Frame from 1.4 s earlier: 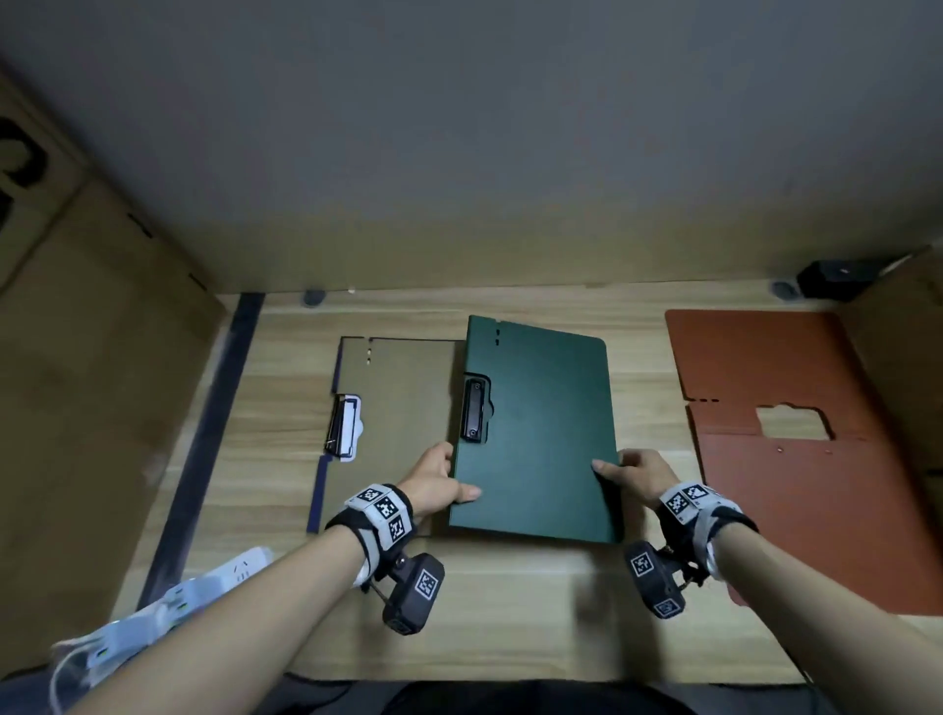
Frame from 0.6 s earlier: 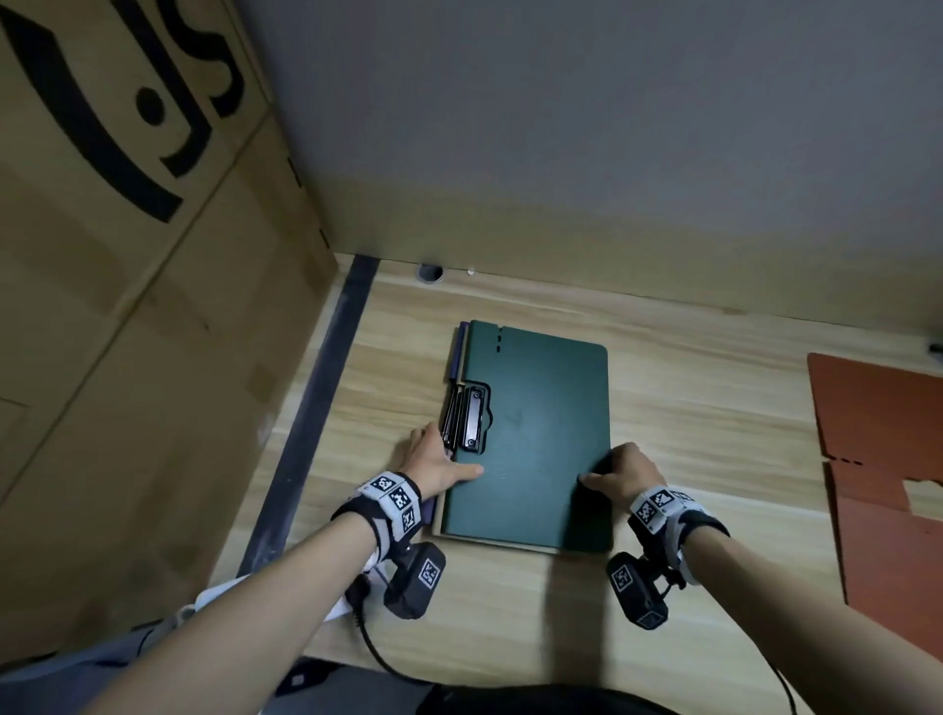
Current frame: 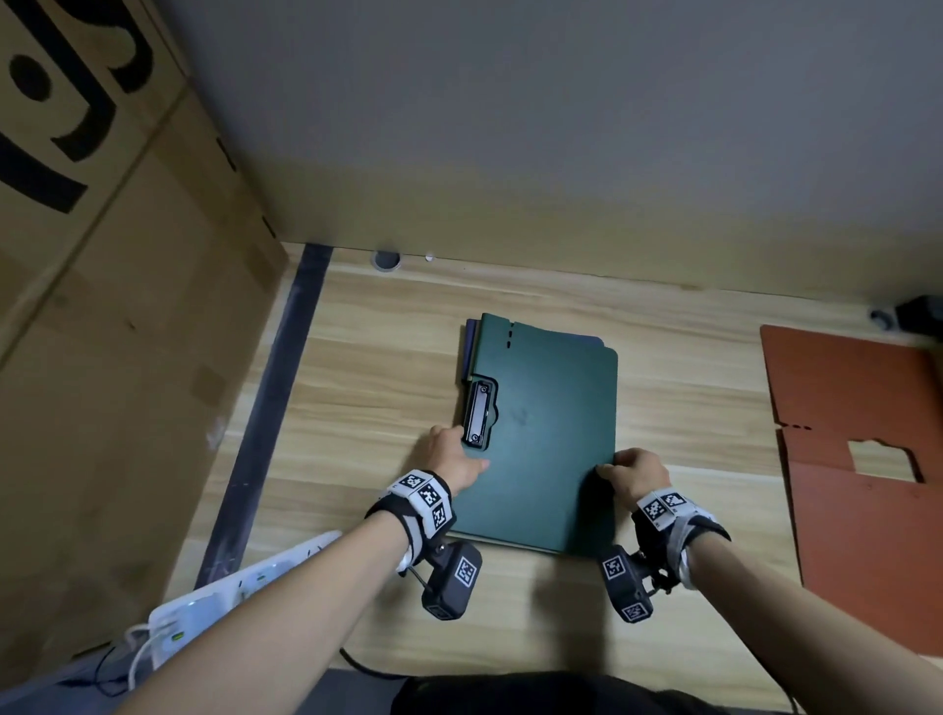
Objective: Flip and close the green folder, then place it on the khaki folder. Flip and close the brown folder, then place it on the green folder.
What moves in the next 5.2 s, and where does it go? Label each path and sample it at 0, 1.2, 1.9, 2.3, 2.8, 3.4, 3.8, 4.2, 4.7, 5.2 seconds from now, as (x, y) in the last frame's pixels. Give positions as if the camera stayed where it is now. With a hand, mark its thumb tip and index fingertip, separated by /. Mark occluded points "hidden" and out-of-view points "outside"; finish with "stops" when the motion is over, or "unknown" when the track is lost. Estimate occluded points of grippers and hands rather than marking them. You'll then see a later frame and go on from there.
green folder: (539, 436) (830, 490) (938, 699) stops
brown folder: (866, 479) (866, 479) (853, 479) (847, 479) (753, 451) (809, 428) (874, 414) (793, 456) (689, 446) (707, 442)
stack of khaki and blue folders: (470, 346) (524, 364) hidden hidden hidden hidden hidden hidden hidden hidden
left hand: (486, 455)/(453, 424) (582, 479)/(549, 407) (668, 486)/(642, 436) (665, 484)/(644, 431) (612, 505)/(682, 441) (686, 438)/(714, 418) (778, 359)/(767, 346) (701, 384)/(688, 385) (611, 431)/(602, 406) (798, 408)/(797, 359)
right hand: (598, 472)/(605, 475) (707, 465)/(723, 460) (785, 457)/(844, 440) (789, 475)/(828, 452) (796, 592)/(786, 514) (879, 500)/(854, 470) outside outside/(941, 344) (776, 506)/(784, 443) (773, 494)/(778, 440)

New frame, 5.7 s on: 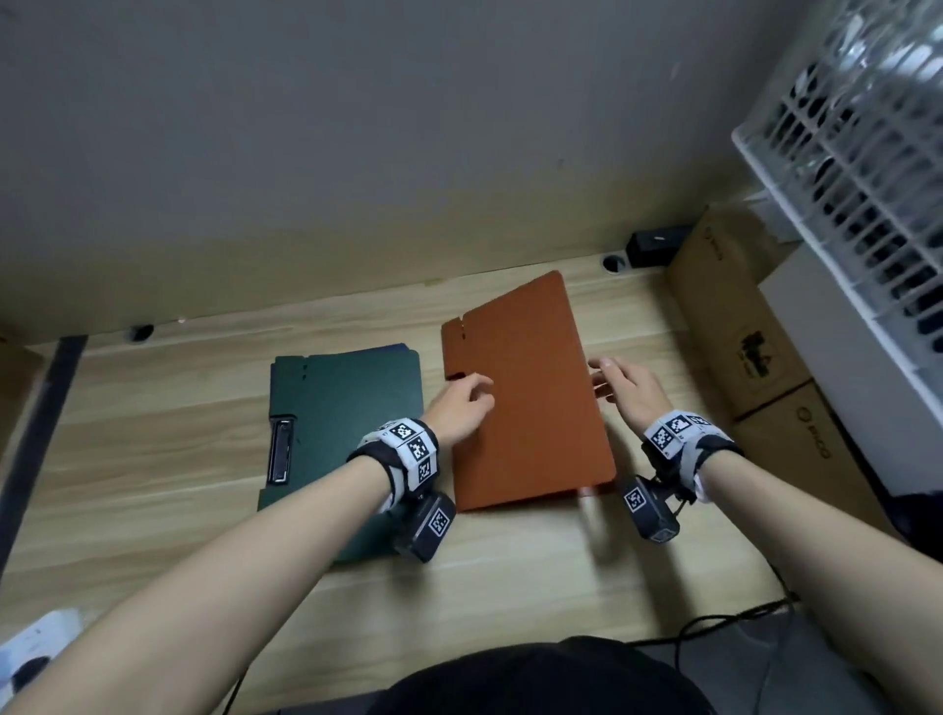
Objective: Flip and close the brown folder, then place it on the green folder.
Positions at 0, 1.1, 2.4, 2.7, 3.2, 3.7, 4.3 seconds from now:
green folder: (342, 435) (342, 435) (259, 282) (223, 271) (204, 363) (160, 337) (206, 315)
brown folder: (528, 401) (367, 453) (370, 408) (382, 358) (367, 393) (360, 388) (365, 384)
stack of khaki and blue folders: hidden hidden (344, 282) (357, 255) (357, 319) (343, 297) (367, 290)
left hand: (494, 396)/(496, 381) (309, 487)/(282, 464) (312, 390)/(298, 389) (325, 372)/(297, 339) (313, 397)/(295, 341) (240, 283)/(262, 281) (289, 276)/(303, 262)
right hand: (603, 363)/(585, 369) (417, 438)/(441, 425) (407, 392)/(427, 368) (431, 352)/(453, 313) (448, 371)/(449, 318) (461, 266)/(427, 285) (465, 257)/(439, 253)

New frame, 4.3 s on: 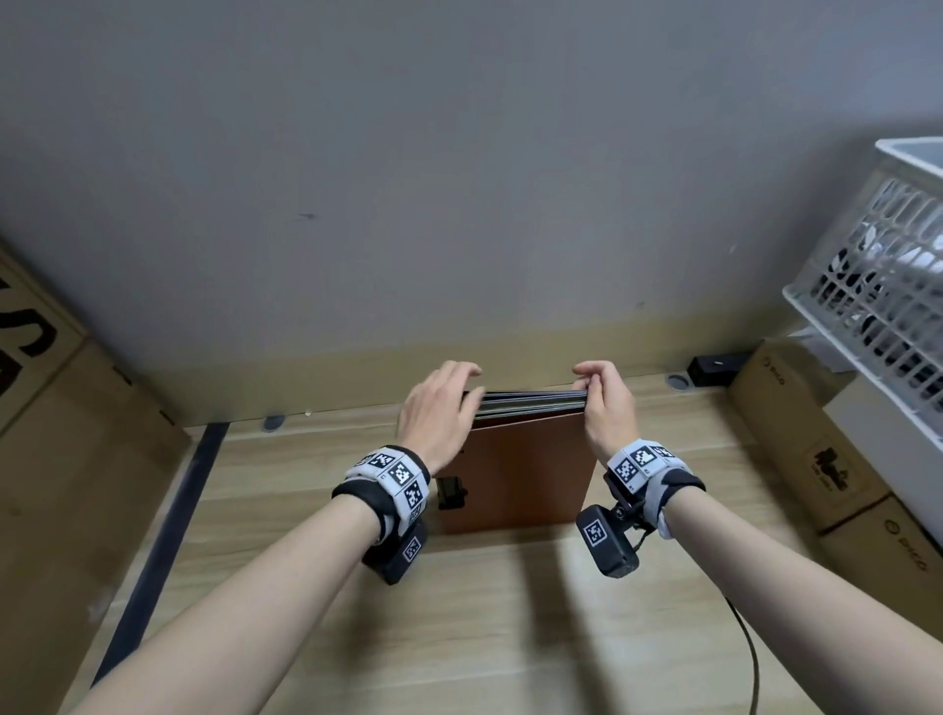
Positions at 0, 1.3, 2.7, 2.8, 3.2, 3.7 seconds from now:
green folder: (519, 413) (505, 385) hidden hidden hidden hidden
brown folder: (519, 472) (518, 448) (311, 482) (299, 481) (266, 479) (262, 482)
stack of khaki and blue folders: (523, 398) (503, 374) hidden hidden hidden hidden
left hand: (475, 386)/(479, 375) (457, 464)/(441, 427) (252, 474)/(242, 476) (240, 471)/(230, 473) (211, 467)/(205, 474) (199, 475)/(197, 476)
right hand: (598, 377)/(576, 373) (560, 453)/(564, 434) (347, 461)/(369, 473) (333, 462)/(355, 477) (294, 485)/(322, 473) (289, 489)/(318, 474)

